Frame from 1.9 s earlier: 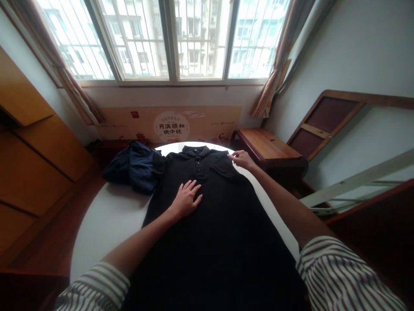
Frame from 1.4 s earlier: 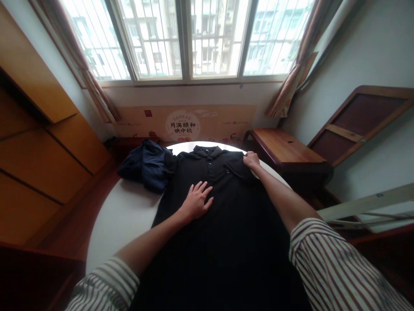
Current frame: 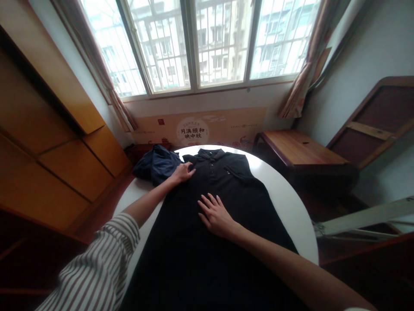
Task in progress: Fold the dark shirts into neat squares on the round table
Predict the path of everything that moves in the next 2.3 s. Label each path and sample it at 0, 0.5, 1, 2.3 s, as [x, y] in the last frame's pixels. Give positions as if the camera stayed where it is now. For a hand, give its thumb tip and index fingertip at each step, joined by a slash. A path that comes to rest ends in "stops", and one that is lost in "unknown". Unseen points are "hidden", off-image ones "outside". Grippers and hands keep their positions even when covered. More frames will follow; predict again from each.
left hand: [193, 168]/[192, 166] [189, 155]/[185, 156] [183, 156]/[184, 154] [195, 220]/[201, 215]
right hand: [199, 215]/[197, 201] [229, 167]/[228, 169] unknown

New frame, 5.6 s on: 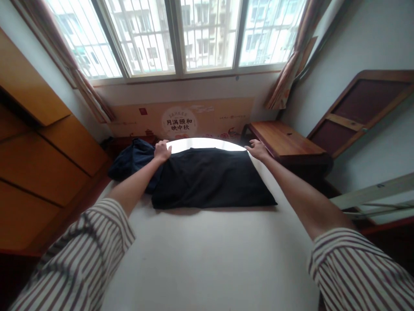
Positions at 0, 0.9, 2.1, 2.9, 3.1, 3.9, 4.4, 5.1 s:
black polo shirt: [210, 177] [215, 211] [217, 234] [217, 234] [217, 234] [217, 234] [220, 227] [226, 228]
left hand: [171, 148]/[171, 145] [148, 247]/[163, 242] [181, 187]/[184, 178] [234, 270]/[241, 238] [246, 281]/[252, 243] [183, 239]/[190, 225] [164, 211]/[161, 212] [176, 209]/[180, 200]

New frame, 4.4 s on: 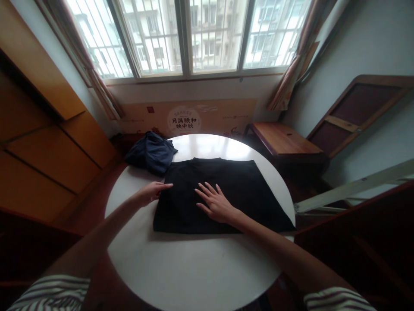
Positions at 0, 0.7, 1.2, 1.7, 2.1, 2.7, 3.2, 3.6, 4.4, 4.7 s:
black polo shirt: [219, 194] [224, 196] [231, 195] [242, 195] [248, 196] [245, 194] [220, 185] stops
left hand: [175, 186]/[171, 189] [185, 184]/[186, 180] [200, 176]/[190, 159] unknown

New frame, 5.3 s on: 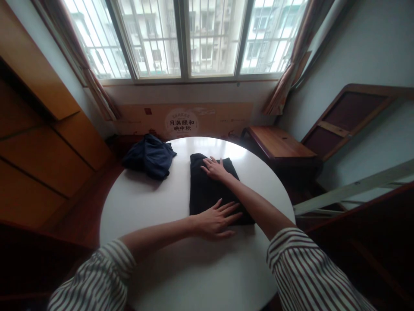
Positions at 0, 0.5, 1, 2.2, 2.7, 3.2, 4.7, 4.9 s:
black polo shirt: [217, 188] [217, 188] [217, 188] [220, 192] [233, 197] [270, 199] [276, 201] [276, 201]
navy long-sleeved collared shirt: [149, 157] [149, 157] [149, 157] [149, 157] [149, 157] [149, 157] [191, 185] [175, 193]
left hand: [233, 236]/[244, 217] [210, 178]/[214, 172] [227, 173]/[229, 165] [205, 216]/[208, 197] [220, 221]/[221, 201] [265, 226]/[259, 204] [230, 218]/[231, 219] [205, 200]/[199, 214]
right hand: [202, 167]/[202, 160] [213, 199]/[211, 184] [208, 223]/[203, 200] [225, 177]/[232, 179] [241, 182]/[242, 174] [276, 181]/[279, 174] [218, 193]/[215, 177] [222, 199]/[216, 199]

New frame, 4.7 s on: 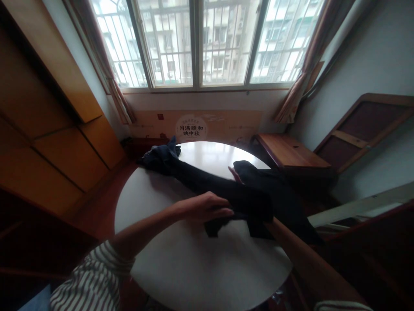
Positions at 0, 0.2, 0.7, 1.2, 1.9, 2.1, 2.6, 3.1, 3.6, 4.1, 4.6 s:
black polo shirt: [278, 199] [278, 199] [278, 199] [270, 201] [272, 197] [273, 197] [270, 184] [268, 182] [263, 182] [257, 181] [259, 181]
navy long-sleeved collared shirt: [197, 181] [183, 188] [184, 191] [191, 181] stops
left hand: [231, 212]/[233, 215] [209, 196]/[203, 209] [172, 178]/[160, 173] [242, 228]/[253, 221] [259, 227]/[257, 227] [255, 225]/[261, 227] [251, 169]/[253, 167] [246, 165]/[242, 164] [254, 169]/[256, 168] [254, 184]/[256, 178] [247, 197]/[252, 190]
right hand: [222, 193]/[220, 178] [225, 198]/[220, 198] [214, 205]/[212, 206] [297, 212]/[306, 211] [305, 223]/[303, 216] [307, 225]/[306, 212] [294, 172]/[298, 178] [288, 173]/[286, 175] [275, 171]/[276, 174] [257, 180]/[256, 173] [268, 201]/[260, 184]

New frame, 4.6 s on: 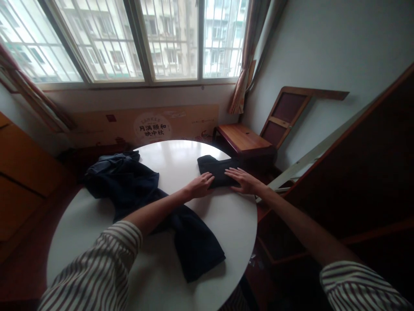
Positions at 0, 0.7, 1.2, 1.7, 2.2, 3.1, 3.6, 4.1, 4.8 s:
black polo shirt: [221, 172] [222, 171] [215, 179] [216, 189] [219, 177] [223, 176] stops
navy long-sleeved collared shirt: [139, 195] [139, 195] [139, 195] [139, 195] [139, 195] [139, 195] [139, 195] [139, 195] [139, 212]
left hand: [214, 190]/[217, 181] [208, 179]/[215, 171] [204, 154]/[203, 151] [208, 202]/[215, 185] [201, 172]/[210, 173] [224, 197]/[226, 183] [225, 192]/[227, 180] [229, 204]/[224, 191] [131, 180]/[118, 182]
right hand: [231, 188]/[223, 174] [239, 178]/[229, 171] [228, 166]/[229, 165] [221, 179]/[225, 178] [229, 173]/[231, 177] unknown

